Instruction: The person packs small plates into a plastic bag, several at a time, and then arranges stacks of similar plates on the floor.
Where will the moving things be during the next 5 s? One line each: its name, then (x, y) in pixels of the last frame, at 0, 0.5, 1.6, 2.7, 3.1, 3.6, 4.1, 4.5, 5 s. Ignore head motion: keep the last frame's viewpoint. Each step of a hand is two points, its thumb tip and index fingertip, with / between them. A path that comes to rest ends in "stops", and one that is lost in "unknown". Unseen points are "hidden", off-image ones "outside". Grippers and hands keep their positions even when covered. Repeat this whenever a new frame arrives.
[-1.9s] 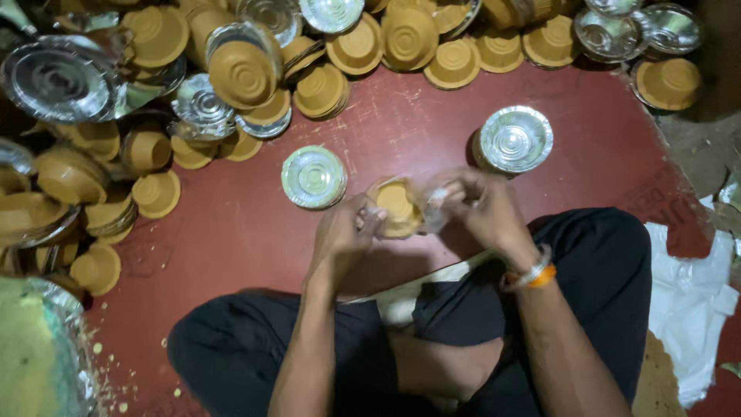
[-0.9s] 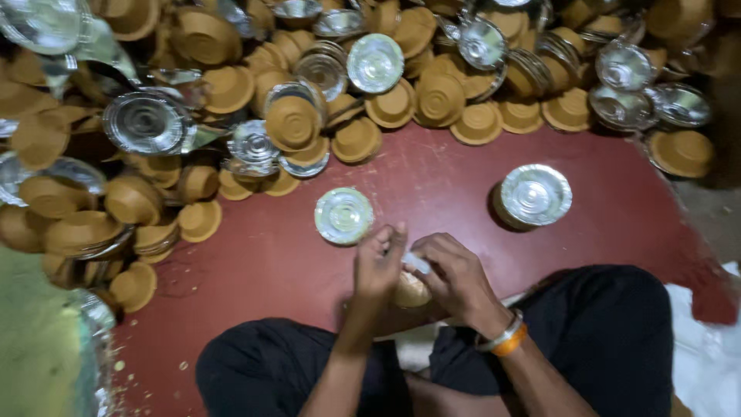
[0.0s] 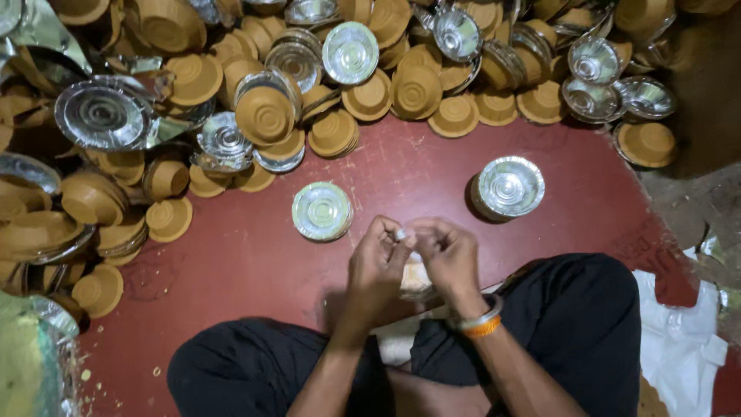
short stack of foil-lined plates: (321, 211) (321, 211) (321, 211) (387, 223) (381, 230) (379, 229) (380, 229) (376, 231) (373, 227)
left hand: (408, 238)/(403, 239) (404, 240)/(395, 238) (391, 210)/(382, 216) (390, 247)/(369, 197) (395, 240)/(367, 200) (397, 239)/(363, 197) (392, 239)/(365, 197) stops
right hand: (421, 232)/(415, 222) (408, 261)/(409, 250) (671, 319)/(723, 300) (443, 241)/(444, 231) (443, 244)/(437, 246) (451, 257)/(434, 231) (452, 254)/(433, 227) (440, 248)/(435, 221) (436, 245)/(428, 221)

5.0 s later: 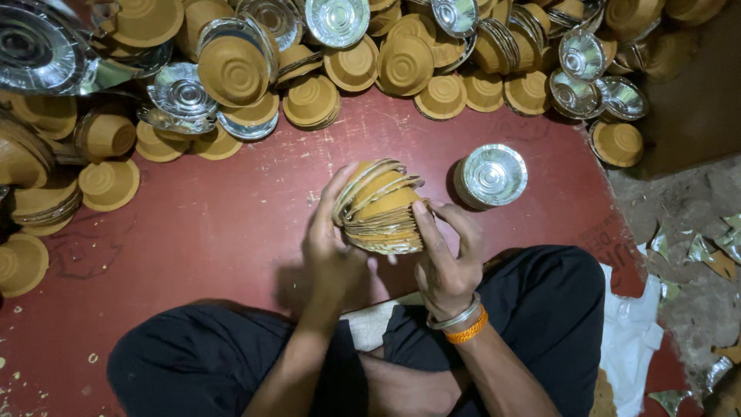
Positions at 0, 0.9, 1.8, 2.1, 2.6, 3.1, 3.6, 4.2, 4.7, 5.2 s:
short stack of foil-lined plates: (377, 206) (343, 169) (315, 182) stops
clear plastic bag: hidden (675, 343) (398, 225) (403, 224) (406, 232) (417, 234) (414, 251) (418, 238) (402, 262) (408, 225)
left hand: (374, 222)/(351, 167) (324, 178)/(318, 166) (385, 204)/(392, 202) (397, 212)/(392, 211) (404, 222)/(388, 187) (395, 217)/(400, 208) (412, 227)/(403, 225) (412, 231)/(407, 233) (386, 222)/(392, 236) (351, 203)/(357, 221)
right hand: (424, 228)/(422, 203) (659, 339)/(696, 339) (439, 228)/(439, 220) (424, 215)/(421, 216) (431, 213)/(424, 217) (447, 211)/(447, 215) (445, 209)/(439, 212) (447, 216)/(443, 243) (438, 219)/(431, 248) (667, 281)/(692, 282)

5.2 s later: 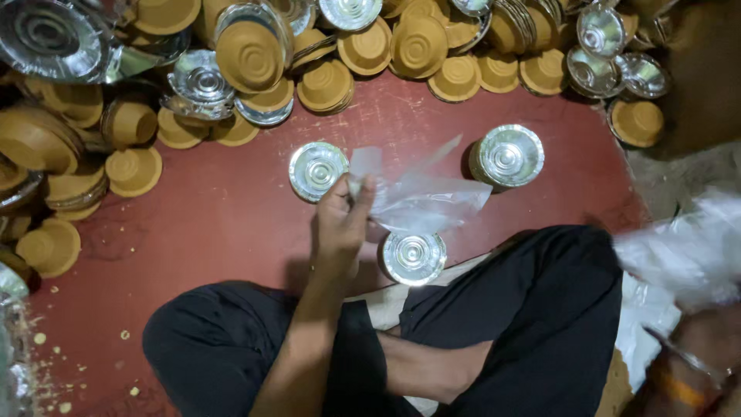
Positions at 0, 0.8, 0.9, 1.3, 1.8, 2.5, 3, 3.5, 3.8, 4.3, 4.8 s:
small batch of foil-lined plates: (413, 255) (413, 255) (413, 255) (413, 255) (420, 258) (389, 210) (405, 206) (419, 249) (414, 236) (427, 240) (406, 199)
clear plastic bag: (423, 202) (390, 227) (395, 223) (409, 247) (390, 242) (407, 204) (414, 204) (424, 239) (419, 230) (434, 233) (411, 204)
thin whitish plastic bag: (683, 249) (717, 293) stops
left hand: (367, 180)/(372, 199) (385, 192)/(387, 187) (384, 191)/(381, 193) (394, 180)/(388, 197) (366, 166)/(369, 177) (366, 188)/(375, 180) (396, 202)/(382, 203) (418, 217)/(418, 210) (425, 201)/(421, 199) (422, 186)/(414, 194) (406, 190)/(403, 194)
right hand: (690, 257)/(717, 258) (403, 210)/(405, 200) (414, 211)/(413, 211) (423, 209)/(409, 224) (405, 243)/(395, 253) (441, 207)/(436, 170) (442, 229)/(443, 216) (445, 195)/(435, 194) (426, 208)/(415, 206) (454, 186)/(446, 176) (430, 218)/(432, 193)

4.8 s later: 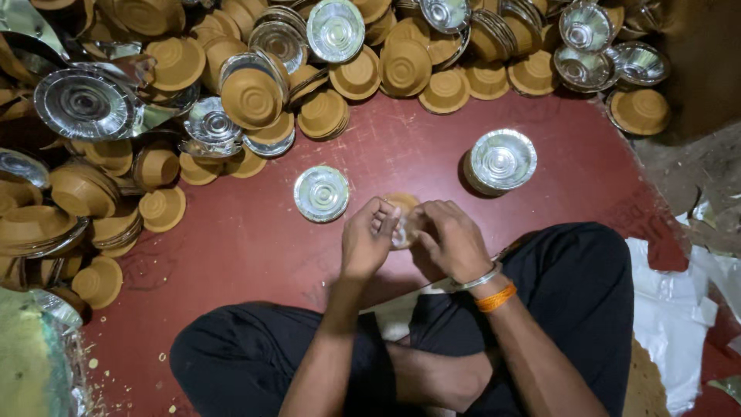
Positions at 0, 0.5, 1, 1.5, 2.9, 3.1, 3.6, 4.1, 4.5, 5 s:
small batch of foil-lined plates: (402, 219) (399, 213) (397, 225) (403, 219) (403, 259) (405, 260) (413, 258) (401, 221) (412, 253) (416, 254)
clear plastic bag: (402, 225) (400, 220) (402, 224) (411, 210) (404, 247) (407, 247) (413, 252) (400, 228) (414, 248) (424, 236)
right hand: (420, 236)/(418, 213) (394, 230)/(403, 227) (430, 218)/(426, 216) (417, 208)/(437, 187) (414, 248)/(402, 242) (410, 258)/(392, 229) (421, 217)/(419, 215) (397, 247)/(393, 241) (415, 235)/(408, 218) (418, 243)/(409, 226)

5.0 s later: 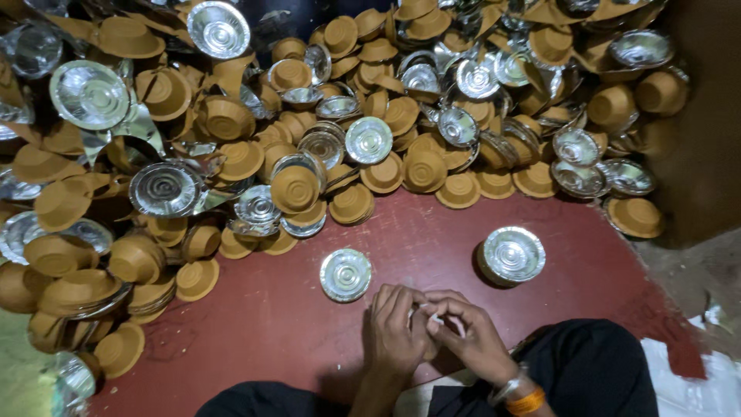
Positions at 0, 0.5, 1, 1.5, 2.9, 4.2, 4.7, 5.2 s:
short stack of foil-lined plates: (345, 275) (345, 275) (345, 275) (413, 286) hidden hidden hidden hidden
tall stack of foil-lined plates: (512, 256) (512, 256) (512, 256) (512, 256) (386, 291) stops
clear plastic bag: (438, 324) (439, 340) hidden hidden hidden hidden hidden hidden
left hand: (421, 307)/(417, 305) (409, 307)/(408, 306) (327, 271)/(341, 272) (387, 287)/(379, 284) (388, 301)/(353, 263) (386, 298)/(343, 263) stops
right hand: (432, 331)/(423, 313) (451, 349)/(447, 314) outside (423, 285)/(430, 251) (445, 316)/(427, 297) (428, 317)/(419, 302) (430, 313)/(422, 292) (428, 317)/(418, 284)

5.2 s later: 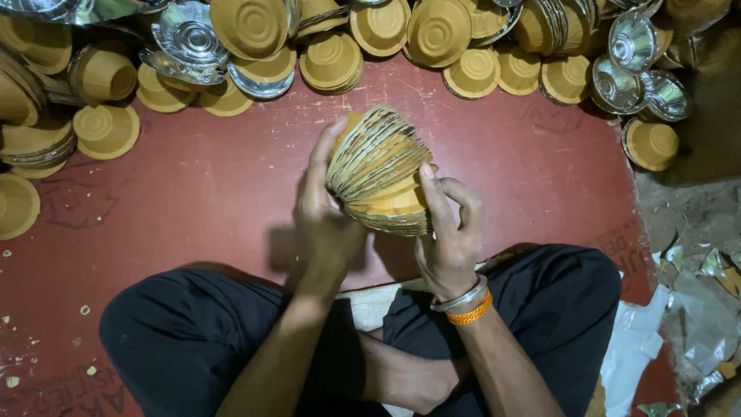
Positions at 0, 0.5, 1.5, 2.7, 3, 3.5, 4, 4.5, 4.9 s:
short stack of foil-lined plates: hidden (406, 252) (420, 266) stops
tall stack of foil-lined plates: (381, 171) (357, 162) (324, 144) stops
clear plastic bag: hidden hidden (738, 168) (396, 240) (402, 250) (400, 232) (414, 237) (403, 237) (414, 233)
left hand: (387, 179)/(333, 120) (348, 161)/(330, 155) (408, 181)/(409, 171) (398, 189)/(402, 193) (386, 173)/(391, 183) (389, 176)/(379, 190) (393, 176)/(398, 178) (411, 188)/(404, 199) (406, 176)/(399, 205)
right hand: (429, 213)/(433, 172) (403, 234)/(403, 211) (684, 199)/(680, 203) (427, 198)/(412, 202) (427, 201)/(419, 200) (426, 214)/(420, 215) (420, 233)/(427, 213) (422, 211)/(412, 211) (422, 206)/(408, 207)

